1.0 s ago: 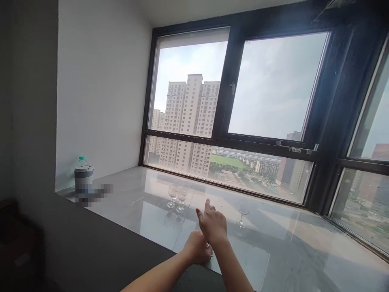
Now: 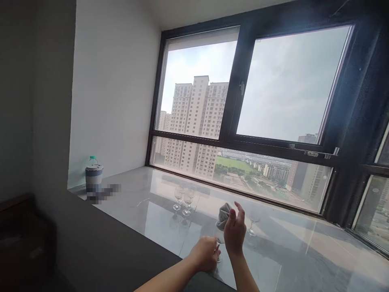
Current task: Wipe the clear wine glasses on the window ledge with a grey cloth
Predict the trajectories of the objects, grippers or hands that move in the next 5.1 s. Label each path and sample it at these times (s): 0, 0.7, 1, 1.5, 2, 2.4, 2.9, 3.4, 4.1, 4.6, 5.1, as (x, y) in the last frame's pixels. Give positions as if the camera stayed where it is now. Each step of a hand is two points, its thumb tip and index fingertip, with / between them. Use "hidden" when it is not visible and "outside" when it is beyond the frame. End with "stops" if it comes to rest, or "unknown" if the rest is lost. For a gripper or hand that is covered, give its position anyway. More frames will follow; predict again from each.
grey cloth: (224, 216) (211, 249) (231, 259) (280, 278) (279, 283) (279, 284) (283, 281) (283, 281) (283, 286) stops
clear wine glass: (219, 241) (202, 221) (203, 220) (206, 221) (208, 223) (210, 224) (241, 235) (260, 225) (261, 231) stops
left hand: (218, 251)/(219, 249) (213, 235)/(210, 239) (213, 238)/(211, 241) (214, 237)/(211, 241) (214, 238)/(210, 242) (216, 240)/(211, 243) (239, 252)/(234, 250) (260, 240)/(253, 239) (192, 215)/(191, 218) (188, 210)/(182, 208) (188, 210)/(185, 209)
right hand: (235, 208)/(236, 202) (222, 229)/(228, 231) (232, 234)/(243, 230) (281, 271)/(289, 255) (287, 281)/(279, 253) (277, 273)/(286, 255) (279, 274)/(289, 254) (281, 276)/(293, 254) (283, 278)/(288, 260) (284, 278)/(290, 261) (285, 278)/(291, 262)

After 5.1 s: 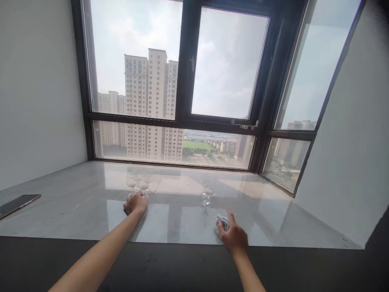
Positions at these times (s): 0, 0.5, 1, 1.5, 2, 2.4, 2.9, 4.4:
clear wine glass: (143, 187) (146, 186) (147, 186) (152, 187) (152, 188) (153, 189) (153, 189) (176, 206)
left hand: (146, 196)/(143, 196) (150, 196)/(146, 199) (150, 196)/(147, 197) (154, 197)/(152, 197) (155, 197)/(152, 198) (155, 197)/(152, 198) (156, 197)/(153, 199) (177, 217)/(177, 213)
right hand: (222, 220)/(227, 208) (225, 220)/(230, 209) (227, 221)/(232, 211) (227, 221)/(234, 211) (227, 221)/(238, 208) (228, 222)/(239, 209) (228, 222)/(236, 210) (228, 222)/(233, 213)

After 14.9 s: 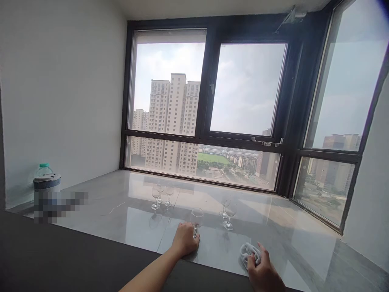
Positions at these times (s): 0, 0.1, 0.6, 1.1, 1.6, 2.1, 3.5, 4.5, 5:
grey cloth: (249, 255) (249, 255) (250, 256) (251, 254) (203, 192) (190, 205) (190, 212) (187, 214) (211, 230)
clear wine glass: (197, 222) (197, 222) (197, 223) (197, 224) (196, 222) (196, 224) (195, 229) (181, 218) (180, 215)
left hand: (199, 235)/(197, 228) (200, 236)/(197, 229) (201, 237)/(196, 233) (199, 234)/(196, 232) (197, 234)/(196, 232) (195, 235)/(195, 235) (195, 235)/(197, 232) (183, 215)/(185, 216) unknown
right hand: (254, 251)/(258, 244) (254, 251)/(258, 244) (254, 251)/(258, 244) (255, 246)/(258, 242) (205, 192)/(207, 181) (192, 200)/(196, 190) (189, 207)/(194, 193) (191, 213)/(198, 206) (216, 230)/(216, 210)

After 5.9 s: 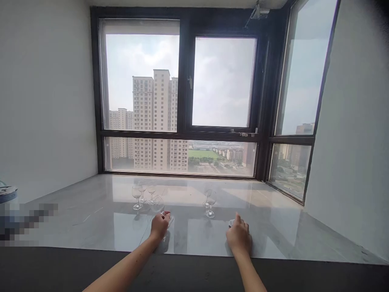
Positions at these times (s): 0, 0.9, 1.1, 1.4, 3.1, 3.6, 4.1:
clear wine glass: (159, 207) (166, 209) (168, 207) (169, 210) (177, 210) (195, 213) (210, 209)
left hand: (169, 215)/(171, 217) (173, 218)/(175, 219) (174, 219)/(176, 220) (175, 221)/(177, 222) (183, 225)/(176, 229) (200, 228)/(198, 230) (213, 220)/(211, 222)

